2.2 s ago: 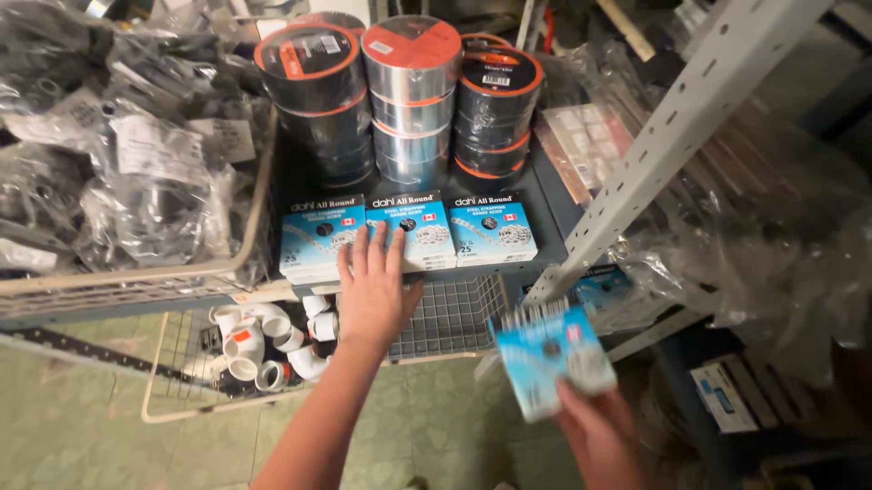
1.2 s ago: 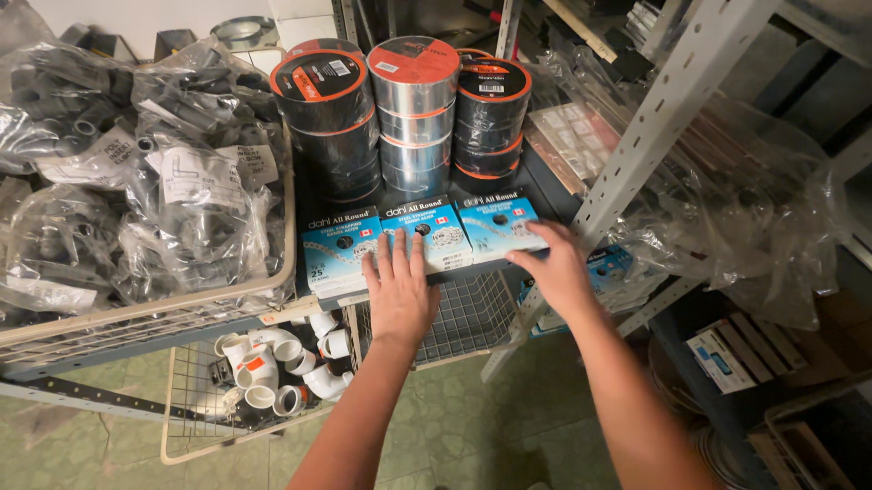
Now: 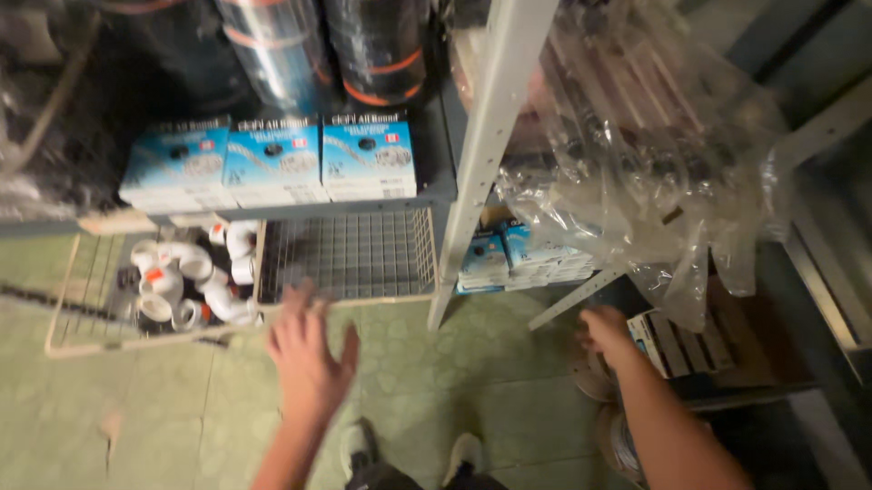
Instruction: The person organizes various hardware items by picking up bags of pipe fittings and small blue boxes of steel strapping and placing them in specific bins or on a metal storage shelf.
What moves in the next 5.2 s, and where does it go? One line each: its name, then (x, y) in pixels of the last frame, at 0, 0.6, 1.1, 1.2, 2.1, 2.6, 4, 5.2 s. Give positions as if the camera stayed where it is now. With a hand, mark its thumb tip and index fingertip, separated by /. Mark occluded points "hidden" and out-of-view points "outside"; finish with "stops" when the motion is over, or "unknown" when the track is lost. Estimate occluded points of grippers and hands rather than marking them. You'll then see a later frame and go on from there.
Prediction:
blue steel strapping box: hidden hidden hidden hidden (416, 368) (201, 282) (150, 161) (150, 161)
left hand: (351, 329)/(331, 298) (401, 473)/(411, 472) (409, 485)/(412, 480) (410, 476)/(418, 476) (385, 398)/(381, 391) (171, 298)/(178, 311) (232, 259)/(227, 251) unknown
right hand: (581, 314)/(580, 311) (594, 264)/(579, 261) (583, 250)/(583, 248) (585, 255)/(589, 250) (416, 415)/(437, 372) (278, 317)/(289, 295) (371, 382)/(377, 358) (597, 238)/(588, 248)

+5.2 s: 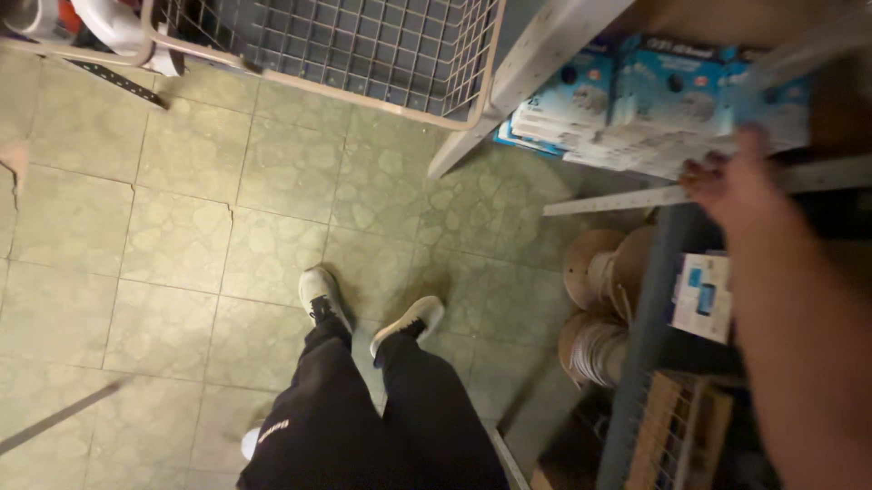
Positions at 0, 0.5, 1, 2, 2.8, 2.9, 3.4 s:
blue steel strapping box: (766, 98) (764, 117) (681, 229) hidden hidden hidden outside
right hand: (746, 129)/(715, 141) (743, 137)/(733, 138) (652, 266)/(652, 259) unknown

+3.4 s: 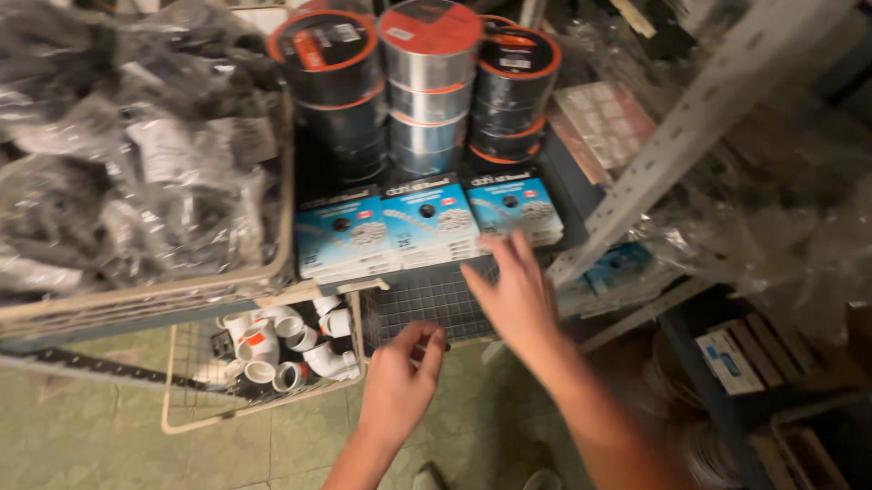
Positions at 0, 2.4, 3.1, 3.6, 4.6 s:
blue steel strapping box: hidden (659, 338) (611, 371) (553, 227) (499, 197)
left hand: (441, 334)/(445, 341) (651, 478)/(638, 471) (610, 413)/(597, 408) (515, 325)/(516, 317) (495, 369)/(501, 373)
right hand: (468, 271)/(479, 246) (664, 356)/(661, 345) (640, 399)/(625, 386) (584, 257)/(572, 249) (532, 247)/(546, 218)

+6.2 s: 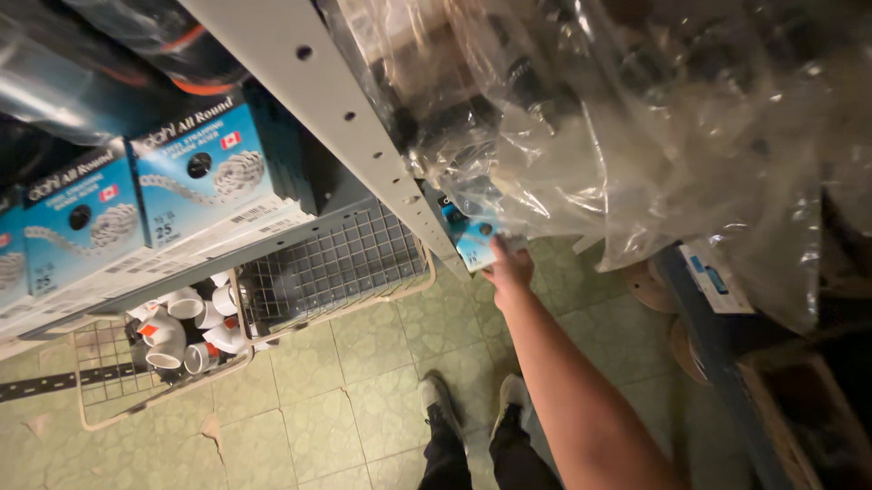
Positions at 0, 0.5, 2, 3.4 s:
blue steel strapping box: (480, 234) (504, 346) outside outside
right hand: (489, 233)/(502, 243) (513, 363)/(512, 347) outside/(30, 264) (524, 353)/(530, 337)

